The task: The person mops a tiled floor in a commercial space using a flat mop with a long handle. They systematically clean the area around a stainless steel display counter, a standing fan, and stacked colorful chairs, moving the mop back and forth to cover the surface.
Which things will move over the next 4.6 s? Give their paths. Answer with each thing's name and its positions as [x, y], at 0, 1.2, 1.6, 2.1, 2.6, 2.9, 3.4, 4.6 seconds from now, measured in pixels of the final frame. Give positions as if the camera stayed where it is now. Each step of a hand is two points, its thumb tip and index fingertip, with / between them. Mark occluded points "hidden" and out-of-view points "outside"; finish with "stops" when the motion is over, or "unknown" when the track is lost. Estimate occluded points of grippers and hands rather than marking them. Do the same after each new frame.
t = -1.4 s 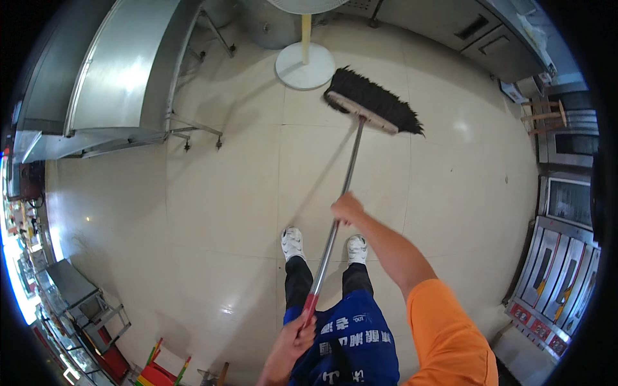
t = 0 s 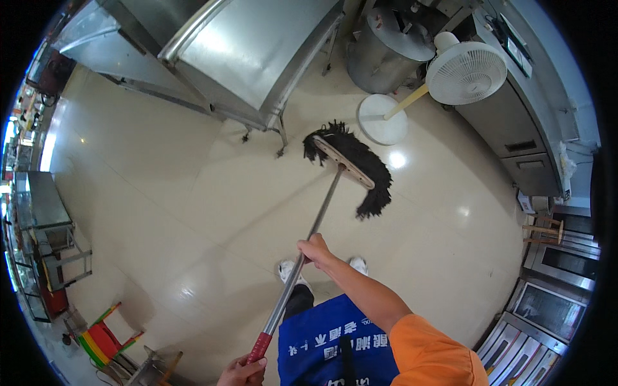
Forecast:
flat mop with black head and long metal handle: [342, 166] [325, 75] [314, 104] [322, 97] [320, 77] [330, 104] [321, 66] [333, 87]
left hand: [265, 361]/[266, 360] [377, 231]/[390, 245] [360, 299]/[371, 320] [359, 293]/[372, 305] [364, 245]/[382, 255] [417, 297]/[420, 309] [397, 207]/[405, 207] [376, 276]/[399, 290]
right hand: [300, 245]/[303, 249] [339, 157]/[340, 158] [329, 218]/[331, 211] [330, 200]/[335, 196] [322, 162]/[324, 163] [337, 202]/[341, 194] [313, 137]/[312, 133] [337, 177]/[338, 177]

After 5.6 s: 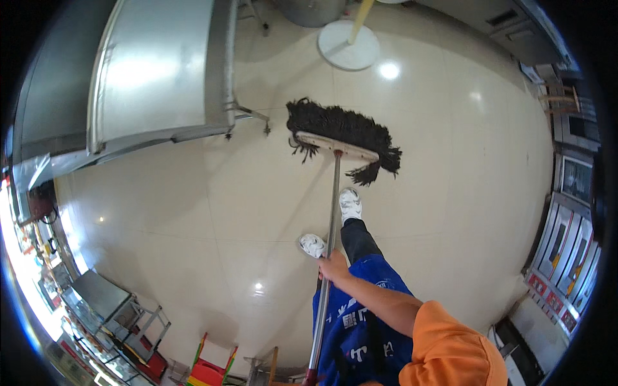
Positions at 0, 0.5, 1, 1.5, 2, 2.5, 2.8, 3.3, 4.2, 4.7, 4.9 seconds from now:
flat mop with black head and long metal handle: [338, 152] [370, 83] [304, 172] [290, 154] [243, 145] [217, 174] [222, 164] [212, 203] [232, 190] [205, 186] [211, 181]
stainless steel wheeled cart: [164, 77] [164, 77] [164, 77] [164, 77] [176, 80] [185, 56] [186, 48] [199, 53] stops
left hand: [306, 368]/[318, 380] [353, 295]/[375, 302] [209, 352]/[221, 357] [240, 339]/[252, 339] [254, 324]/[263, 326] [238, 324]/[245, 327] [240, 323]/[248, 325] [239, 323]/[240, 328] [223, 325]/[227, 327] [187, 344]/[195, 345] [181, 335]/[192, 333]
right hand: [320, 261]/[323, 261] [357, 168]/[365, 167] [280, 246]/[295, 242] [303, 215]/[314, 212] [202, 120]/[203, 114] [207, 94]/[208, 87] [205, 82]/[207, 75] [282, 117]/[281, 113] [274, 215]/[273, 219] [231, 250]/[242, 249] [232, 242]/[242, 241]

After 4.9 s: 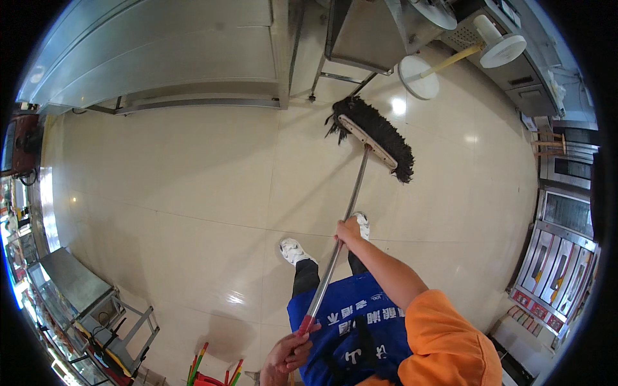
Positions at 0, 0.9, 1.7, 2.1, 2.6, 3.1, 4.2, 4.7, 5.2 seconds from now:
flat mop with black head and long metal handle: [368, 147] [397, 198] [347, 165] [328, 139] [310, 133] [306, 189] [462, 190] [350, 162] [256, 175]
left hand: [307, 335]/[319, 329] [344, 360]/[345, 352] [328, 373]/[332, 375] [321, 357]/[327, 353] [327, 350]/[332, 346] outside [429, 278]/[426, 283] [281, 351]/[287, 345] [215, 375]/[213, 373]
right hand: [341, 221]/[346, 222] [357, 278]/[362, 277] [327, 259]/[346, 235] [322, 228]/[338, 202] [314, 216]/[328, 191] [250, 274]/[255, 273] [432, 218]/[429, 222] [314, 235]/[315, 238] [238, 239]/[240, 241]

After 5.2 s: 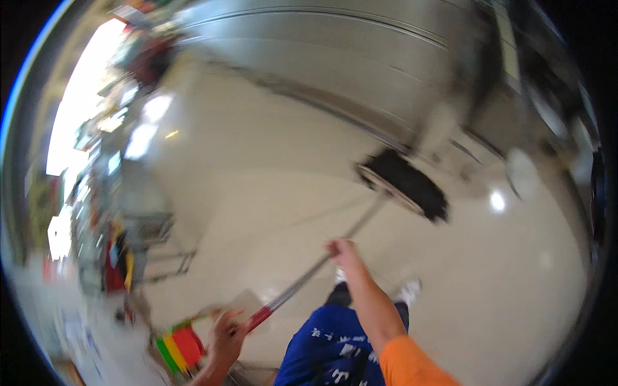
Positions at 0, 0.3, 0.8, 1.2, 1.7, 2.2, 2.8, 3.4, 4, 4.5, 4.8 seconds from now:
flat mop with black head and long metal handle: [386, 194] [423, 224] [506, 279] [523, 288] [409, 280] [427, 271] [518, 315] [443, 328] [476, 343] [489, 384] [461, 385]
left hand: [253, 317]/[252, 315] [274, 280]/[266, 285] [465, 300]/[456, 291] [458, 352]/[451, 355] [259, 300]/[250, 315] [240, 299]/[244, 305] [438, 352]/[440, 343] [295, 295]/[292, 297] [367, 351]/[360, 356] [433, 385]/outside [385, 367]/[375, 370]
right hand: [339, 239]/[340, 241] [374, 230]/[378, 234] [472, 267]/[473, 270] [488, 309]/[485, 312] [346, 286]/[338, 294] [326, 280]/[324, 282] [469, 318]/[465, 321] [356, 299]/[362, 304] [413, 319]/[411, 320] [453, 371]/[451, 371] [404, 360]/[399, 361]

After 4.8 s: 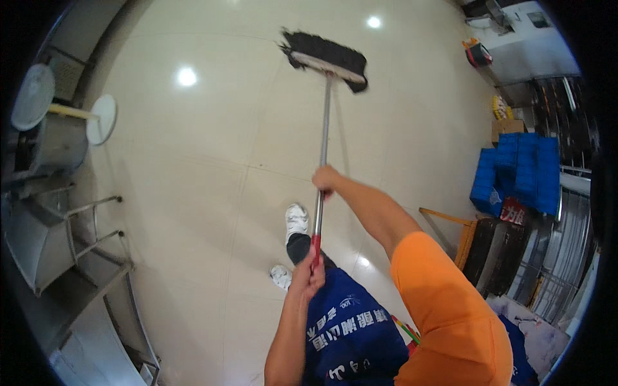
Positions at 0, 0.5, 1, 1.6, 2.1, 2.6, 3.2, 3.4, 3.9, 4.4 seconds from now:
flat mop with black head and long metal handle: [329, 73] [287, 220] [302, 110] [292, 35] outside [320, 51] [361, 2] outside [337, 55] [334, 5]
left hand: [312, 248]/[320, 262] outside [333, 345]/[334, 330] [361, 234]/[381, 230] [349, 45]/[344, 56] [344, 231]/[351, 242] [407, 93]/[425, 104] [406, 62]/[424, 70] [409, 212]/[408, 222] [385, 107]/[402, 112]
right hand: [320, 188]/[325, 191] [282, 351]/[290, 353] [290, 245]/[296, 241] [289, 134]/[298, 117] [312, 30]/[317, 24] [307, 141]/[317, 140] [354, 63]/[357, 67] [370, 40]/[375, 43] [334, 135]/[340, 138] [335, 77]/[339, 84]

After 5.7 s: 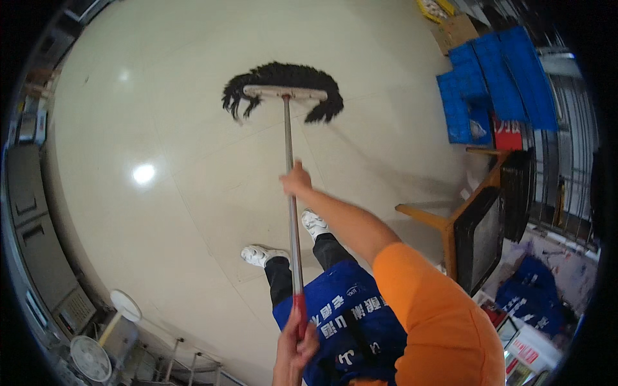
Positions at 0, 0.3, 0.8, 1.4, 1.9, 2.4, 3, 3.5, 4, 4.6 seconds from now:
flat mop with black head and long metal handle: [286, 96] [326, 88] [347, 189] [440, 146] [402, 185] [313, 258] [302, 228] [278, 256] [276, 336] [267, 312]
left hand: [295, 317]/[305, 307] [338, 265]/[345, 265] outside/[266, 382] [403, 257]/[402, 264] [331, 306]/[335, 314] outside outside [320, 339]/[324, 341] outside outside
right hand: [280, 181]/[294, 169] [325, 150]/[327, 151] [294, 278]/[300, 278] [402, 184]/[406, 189] [362, 220]/[370, 221] [293, 324]/[306, 309] [314, 291]/[322, 282] [296, 276]/[308, 262] outside/[330, 384] [305, 360]/[308, 361]

